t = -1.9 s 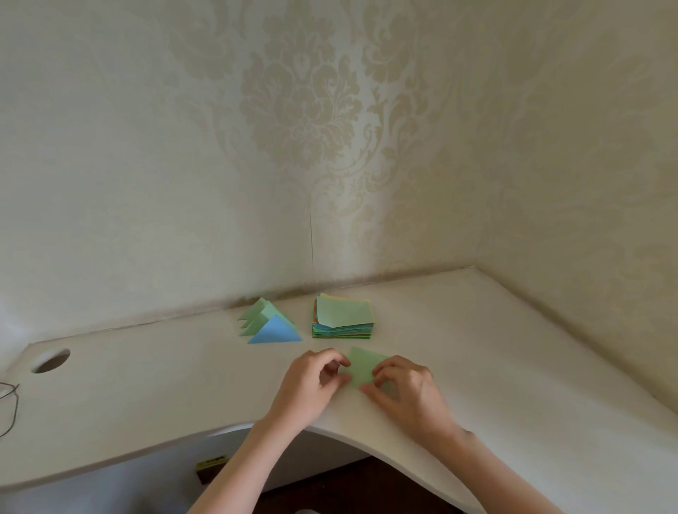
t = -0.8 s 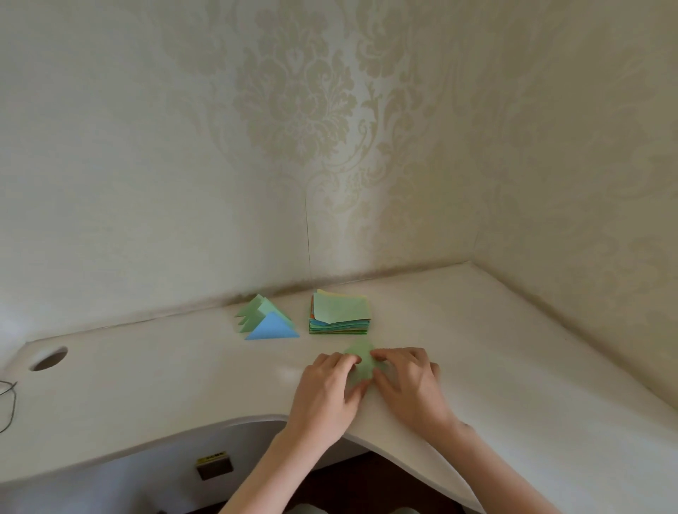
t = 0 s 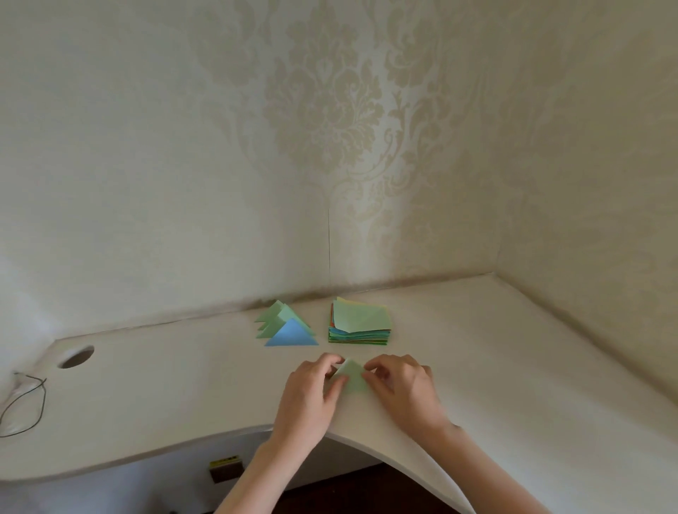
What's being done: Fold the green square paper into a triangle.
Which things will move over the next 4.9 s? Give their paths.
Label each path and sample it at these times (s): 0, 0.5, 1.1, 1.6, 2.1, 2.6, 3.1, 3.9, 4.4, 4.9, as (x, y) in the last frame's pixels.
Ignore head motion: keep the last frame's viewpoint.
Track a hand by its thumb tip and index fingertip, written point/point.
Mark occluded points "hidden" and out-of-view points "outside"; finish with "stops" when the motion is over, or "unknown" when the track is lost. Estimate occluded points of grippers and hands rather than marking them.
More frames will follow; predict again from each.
green square paper: (353, 377) (348, 380) (349, 377) (299, 346) (292, 343) (287, 339) stops
green square paper: (360, 317) (360, 317) (360, 317) (360, 317) (358, 318) (379, 372) (387, 377) (381, 376) (385, 376) (388, 378)
left hand: (346, 374)/(344, 361) (333, 380)/(334, 365) (350, 375)/(338, 357) (288, 344)/(289, 334) (282, 343)/(282, 342) (360, 387)/(358, 365) (380, 390)/(372, 385) (356, 395)/(373, 371) (356, 383)/(365, 382) (389, 385)/(382, 367)
right hand: (364, 368)/(365, 365) (357, 376)/(364, 359) (367, 376)/(368, 362) (361, 339)/(362, 318) (351, 339)/(349, 336) (381, 379)/(377, 376) (383, 403)/(384, 384) (370, 388)/(376, 385) (380, 393)/(384, 390) (392, 386)/(398, 394)

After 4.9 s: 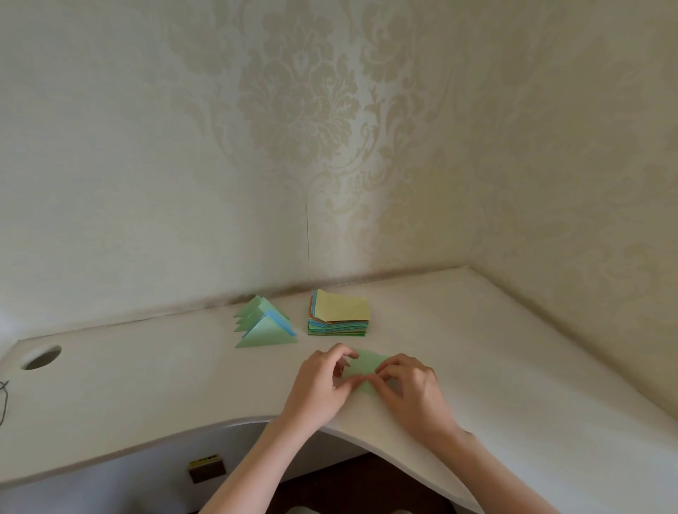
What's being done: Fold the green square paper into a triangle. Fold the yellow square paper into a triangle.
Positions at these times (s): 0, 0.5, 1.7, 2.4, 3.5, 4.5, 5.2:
green square paper: (367, 368) (371, 370) (336, 368) (334, 372) (267, 350) (262, 341) (262, 341)
yellow square paper: (341, 307) (341, 307) (341, 307) (341, 307) (334, 305) (356, 356) (360, 358)
left hand: (367, 374)/(360, 357) (350, 379)/(350, 362) (330, 367)/(323, 343) (308, 374)/(314, 355) (263, 349)/(261, 331) (345, 380)/(343, 366) (360, 374)/(350, 372)
right hand: (370, 375)/(376, 382) (376, 389)/(379, 359) (347, 362)/(353, 354) (350, 370)/(351, 358) (327, 321)/(330, 311) (357, 375)/(356, 374) (378, 388)/(362, 372)

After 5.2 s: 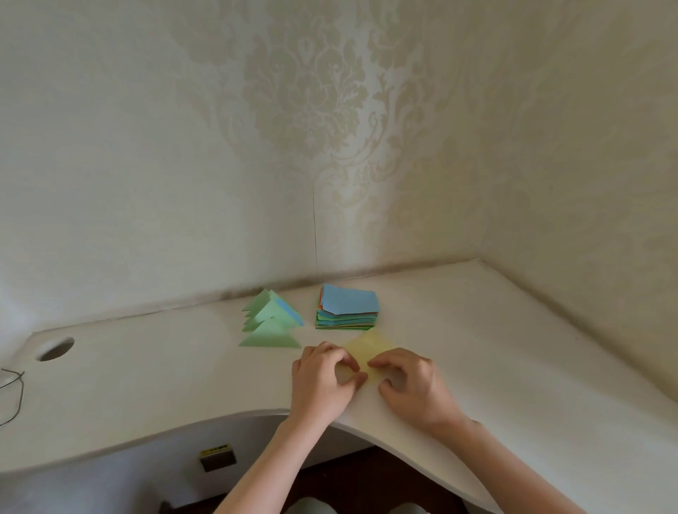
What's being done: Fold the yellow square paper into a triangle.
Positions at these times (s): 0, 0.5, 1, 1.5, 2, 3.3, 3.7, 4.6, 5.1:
yellow square paper: (368, 353) (362, 354) (370, 360) (370, 354) (376, 357) (354, 360) stops
left hand: (368, 369)/(358, 367) (335, 380)/(355, 360) (354, 372)/(361, 371) (371, 369)/(360, 344) (358, 364)/(355, 342) (347, 359)/(340, 338) (343, 363)/(333, 342) (353, 362)/(345, 348) (353, 362)/(352, 346)
right hand: (386, 383)/(370, 366) (355, 379)/(359, 376) (376, 382)/(379, 369) (380, 371)/(387, 378) (385, 378)/(382, 352) (362, 359)/(374, 346) (363, 365)/(373, 351) stops

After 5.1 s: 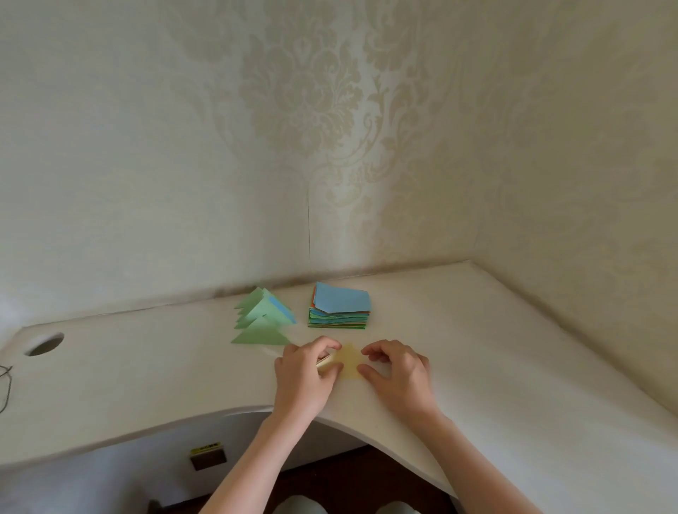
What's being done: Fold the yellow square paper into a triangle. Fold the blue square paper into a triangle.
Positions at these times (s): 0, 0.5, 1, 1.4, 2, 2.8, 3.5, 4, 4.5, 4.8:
yellow square paper: (347, 361) (267, 341) (269, 332) stops
blue square paper: (341, 299) (341, 299) (345, 299) (360, 338) (369, 356) (364, 357) (375, 359) (374, 359) (377, 361) (371, 359)
left hand: (344, 360)/(344, 344) (257, 345)/(259, 331) (255, 333)/(255, 331) (304, 350)/(299, 333) (362, 373)/(355, 371) (342, 376)/(358, 356) (357, 366)/(362, 358) (375, 367)/(364, 343) (345, 356)/(357, 344) (368, 370)/(369, 351)
right hand: (358, 366)/(362, 352) (332, 312)/(335, 290) (341, 317)/(337, 312) (359, 343)/(356, 343) (385, 380)/(368, 361) (354, 373)/(359, 367) (375, 373)/(383, 382) (375, 370)/(386, 370) (380, 378)/(385, 352) (389, 367)/(374, 344)

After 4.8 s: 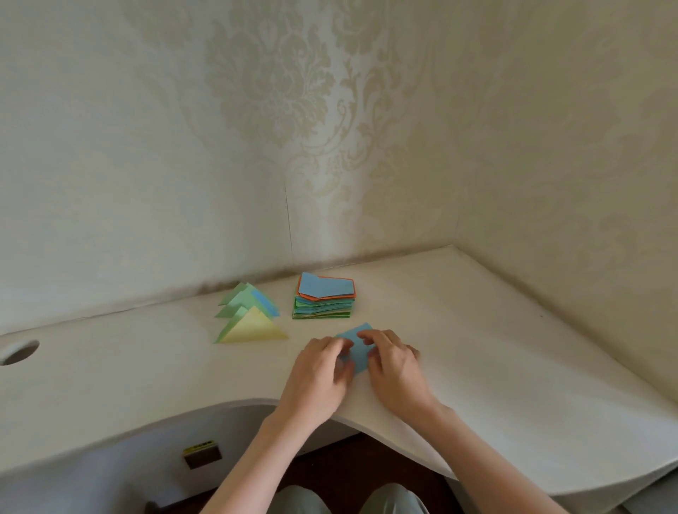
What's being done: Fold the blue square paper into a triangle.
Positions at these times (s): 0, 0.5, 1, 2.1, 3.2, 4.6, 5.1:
blue square paper: (358, 348) (345, 357) (336, 344) (334, 345) (254, 340) (255, 333) (255, 333)
blue square paper: (325, 286) (325, 286) (325, 286) (325, 286) (320, 290) (370, 342) (373, 342)
left hand: (353, 357)/(353, 339) (339, 371)/(335, 346) (329, 343)/(323, 324) (333, 345)/(322, 329) (244, 339)/(245, 325) (356, 345)/(349, 346) (355, 343)/(352, 339)
right hand: (374, 354)/(358, 332) (388, 368)/(353, 327) (345, 338)/(352, 325) (352, 345)/(352, 330) (318, 300)/(318, 304) (370, 363)/(366, 346) (364, 358)/(370, 342)

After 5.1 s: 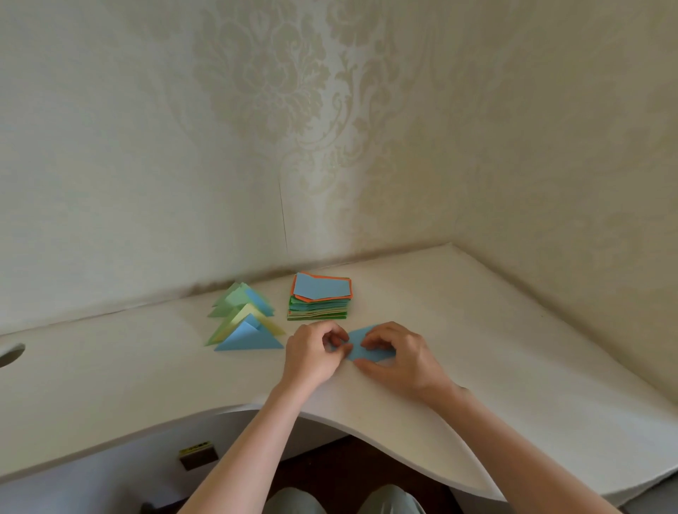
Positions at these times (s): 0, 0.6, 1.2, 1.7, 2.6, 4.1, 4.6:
blue square paper: (370, 343) (348, 345) (360, 343) (360, 342) (352, 355) (339, 349) (340, 352)
left hand: (351, 345)/(348, 340) (332, 357)/(347, 335) (348, 346)/(346, 334) (354, 344)/(343, 326) (362, 363)/(351, 339) (345, 346)/(328, 327) (344, 349)/(341, 332)
right hand: (361, 361)/(367, 344) (354, 347)/(357, 349) (367, 355)/(373, 355) (363, 351)/(373, 338) (386, 360)/(364, 349) (351, 348)/(354, 341) (352, 349)/(354, 342)

